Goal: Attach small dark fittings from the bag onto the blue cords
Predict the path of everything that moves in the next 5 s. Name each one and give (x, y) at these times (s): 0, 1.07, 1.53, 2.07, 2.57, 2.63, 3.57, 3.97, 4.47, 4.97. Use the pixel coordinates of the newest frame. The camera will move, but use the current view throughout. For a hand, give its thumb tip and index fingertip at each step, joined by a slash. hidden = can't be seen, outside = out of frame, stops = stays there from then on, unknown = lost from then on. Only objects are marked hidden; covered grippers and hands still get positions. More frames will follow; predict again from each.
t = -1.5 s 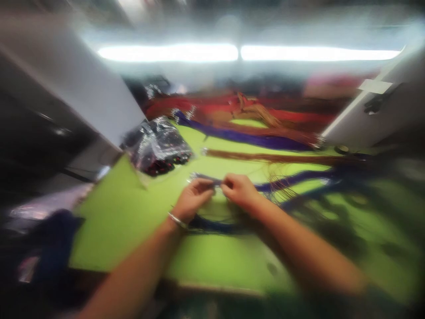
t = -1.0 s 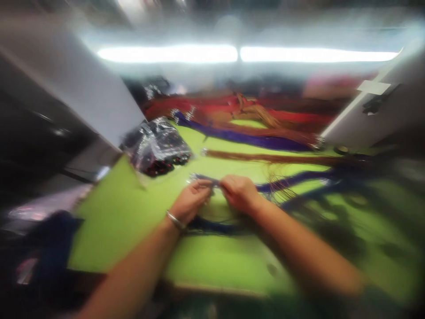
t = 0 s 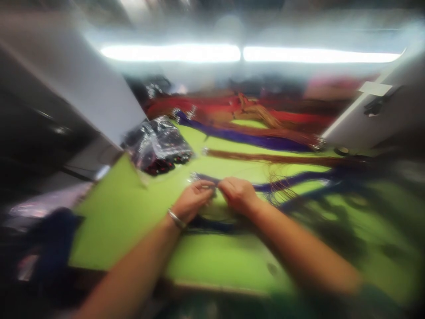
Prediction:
dark blue cord: hidden hidden hidden hidden (215, 201) (216, 201) (226, 197) stops
left hand: (216, 191)/(214, 186) (318, 271)/(315, 227) (336, 278)/(329, 241) unknown
right hand: (222, 188)/(223, 192) (323, 231)/(310, 212) (269, 200)/(264, 199) unknown

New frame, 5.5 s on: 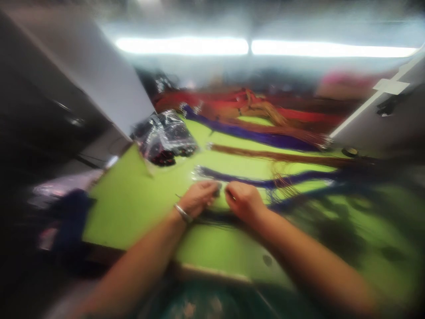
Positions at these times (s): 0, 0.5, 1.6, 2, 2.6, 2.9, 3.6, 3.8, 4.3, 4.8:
small dark fitting: (218, 190) (218, 191) (219, 191) (219, 193) (219, 199) (218, 196) (218, 189) (216, 184) (217, 186) (219, 187)
dark blue cord: (226, 191) (227, 191) (227, 193) (226, 195) (232, 232) (235, 244) (232, 226) (229, 214) hidden hidden
purple-blue cord: hidden hidden hidden hidden hidden (213, 174) (224, 173) (226, 183) (227, 186) (224, 187)
left hand: (219, 185)/(221, 188) (219, 186)/(218, 190) (221, 188)/(220, 190) (222, 190)/(220, 191) (223, 207)/(224, 205) (232, 230)/(236, 226) (221, 195)/(224, 189) (216, 185)/(218, 180) (217, 186)/(219, 181) (220, 188)/(219, 184)
right hand: (228, 191)/(228, 196) (229, 192)/(229, 196) (229, 194)/(230, 198) (227, 196)/(228, 200) (226, 195)/(225, 196) (216, 179)/(215, 181) (224, 173)/(221, 178) (228, 185)/(225, 189) (227, 188)/(226, 192) (224, 190)/(225, 195)

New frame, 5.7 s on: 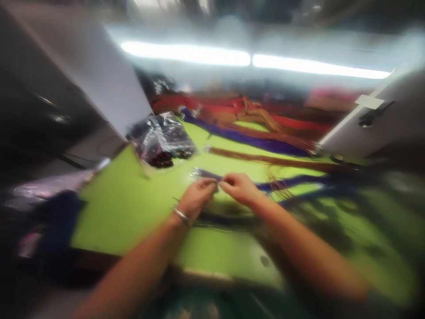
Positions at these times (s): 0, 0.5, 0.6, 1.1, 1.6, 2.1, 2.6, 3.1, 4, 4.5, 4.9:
dark blue cord: (229, 217) (224, 215) (225, 216) (224, 214) (225, 214) (227, 214) hidden hidden hidden (237, 209) hidden
purple-blue cord: (221, 184) (226, 195) (226, 195) (224, 195) hidden hidden hidden hidden hidden (238, 195) hidden
brown cord: hidden (244, 158) (247, 158) (212, 168) (191, 179) (224, 181) (222, 184) (223, 184) (222, 185) (240, 189) hidden
left hand: (218, 185)/(216, 182) (215, 184)/(214, 182) (215, 184)/(215, 182) (215, 184)/(215, 183) (217, 191)/(212, 193) (213, 183)/(214, 179) (216, 185)/(218, 181) (217, 186)/(217, 181) (218, 189)/(219, 184) (226, 189)/(226, 181) (319, 270)/(335, 266)
right hand: (223, 182)/(223, 186) (245, 163)/(245, 164) (248, 160)/(247, 162) (214, 171)/(213, 174) (196, 180)/(195, 186) (228, 181)/(226, 186) (225, 184)/(222, 189) (226, 184)/(223, 190) (224, 187)/(222, 191) (237, 170)/(233, 170) (219, 201)/(219, 201)

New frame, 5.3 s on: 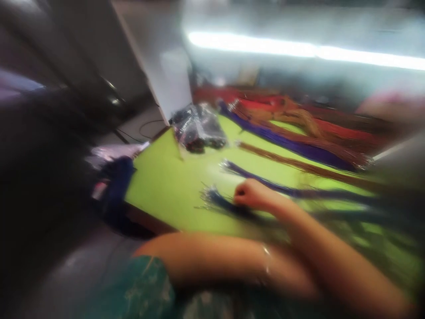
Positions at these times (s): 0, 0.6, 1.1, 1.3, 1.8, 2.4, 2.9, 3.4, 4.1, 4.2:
small dark fitting: hidden hidden hidden hidden hidden (240, 178) (243, 179) (245, 182) (245, 185) (245, 185)
dark blue cord: hidden hidden hidden hidden (249, 193) (254, 186) (253, 187) (252, 188) stops
left hand: (321, 297)/(330, 301) (216, 146)/(218, 144) (223, 149)/(226, 145) (222, 150)/(224, 147) (211, 139)/(212, 137) (243, 174)/(241, 176) (244, 178)/(248, 176) (246, 180)/(249, 178) (248, 182)/(248, 185) (248, 182)/(248, 185)
right hand: (238, 200)/(237, 204) (249, 203)/(245, 207) (243, 198)/(242, 202) (231, 198)/(232, 203) (245, 186)/(243, 188) (253, 186)/(252, 190) (252, 188)/(251, 192) (252, 189)/(252, 194) (250, 189)/(249, 196) (250, 190)/(250, 197)

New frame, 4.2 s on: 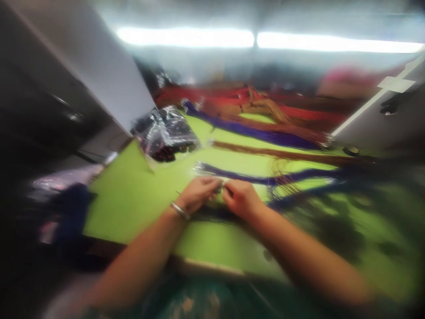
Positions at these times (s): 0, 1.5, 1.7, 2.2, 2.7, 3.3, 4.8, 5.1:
small dark fitting: (220, 186) hidden hidden hidden (212, 182) (217, 184) (220, 186) (221, 185)
dark blue cord: (225, 189) (226, 239) (228, 239) (230, 238) (230, 208) hidden hidden hidden
purple-blue cord: hidden (210, 171) (209, 171) (214, 159) (224, 173) (226, 183) (224, 187) (224, 186)
left hand: (221, 183)/(224, 184) (216, 223)/(223, 222) (218, 224)/(224, 222) (218, 222)/(225, 220) (215, 182)/(218, 179) (219, 183)/(222, 178) (222, 186)/(224, 183) (222, 185)/(224, 182)
right hand: (226, 190)/(227, 197) (214, 173)/(213, 176) (210, 172)/(210, 176) (214, 157)/(213, 160) (224, 171)/(224, 172) (227, 185)/(227, 189) (226, 188)/(227, 194) (226, 189)/(226, 194)

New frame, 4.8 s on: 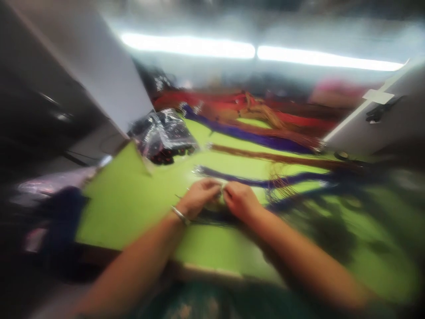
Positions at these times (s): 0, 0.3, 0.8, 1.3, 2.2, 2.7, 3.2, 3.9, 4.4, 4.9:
small dark fitting: (220, 189) (220, 188) (219, 187) (221, 188) (214, 186) (214, 185) (213, 182) (211, 183) (215, 180) (217, 181)
brown cord: hidden hidden hidden hidden hidden (225, 149) (224, 149) (230, 165) (225, 179) (225, 181)
left hand: (222, 189)/(223, 186) (222, 188)/(223, 185) (221, 188)/(223, 185) (221, 188)/(223, 185) (217, 179)/(217, 178) (215, 179)/(215, 178) (215, 179)/(215, 178) (213, 178)/(213, 176) (215, 180)/(217, 175) (218, 182)/(218, 177)
right hand: (225, 191)/(226, 197) (225, 192)/(226, 197) (225, 191)/(226, 195) (226, 192)/(225, 197) (224, 159)/(222, 160) (225, 150)/(225, 152) (223, 149)/(225, 152) (228, 165)/(227, 167) (226, 178)/(222, 181) (227, 182)/(225, 184)

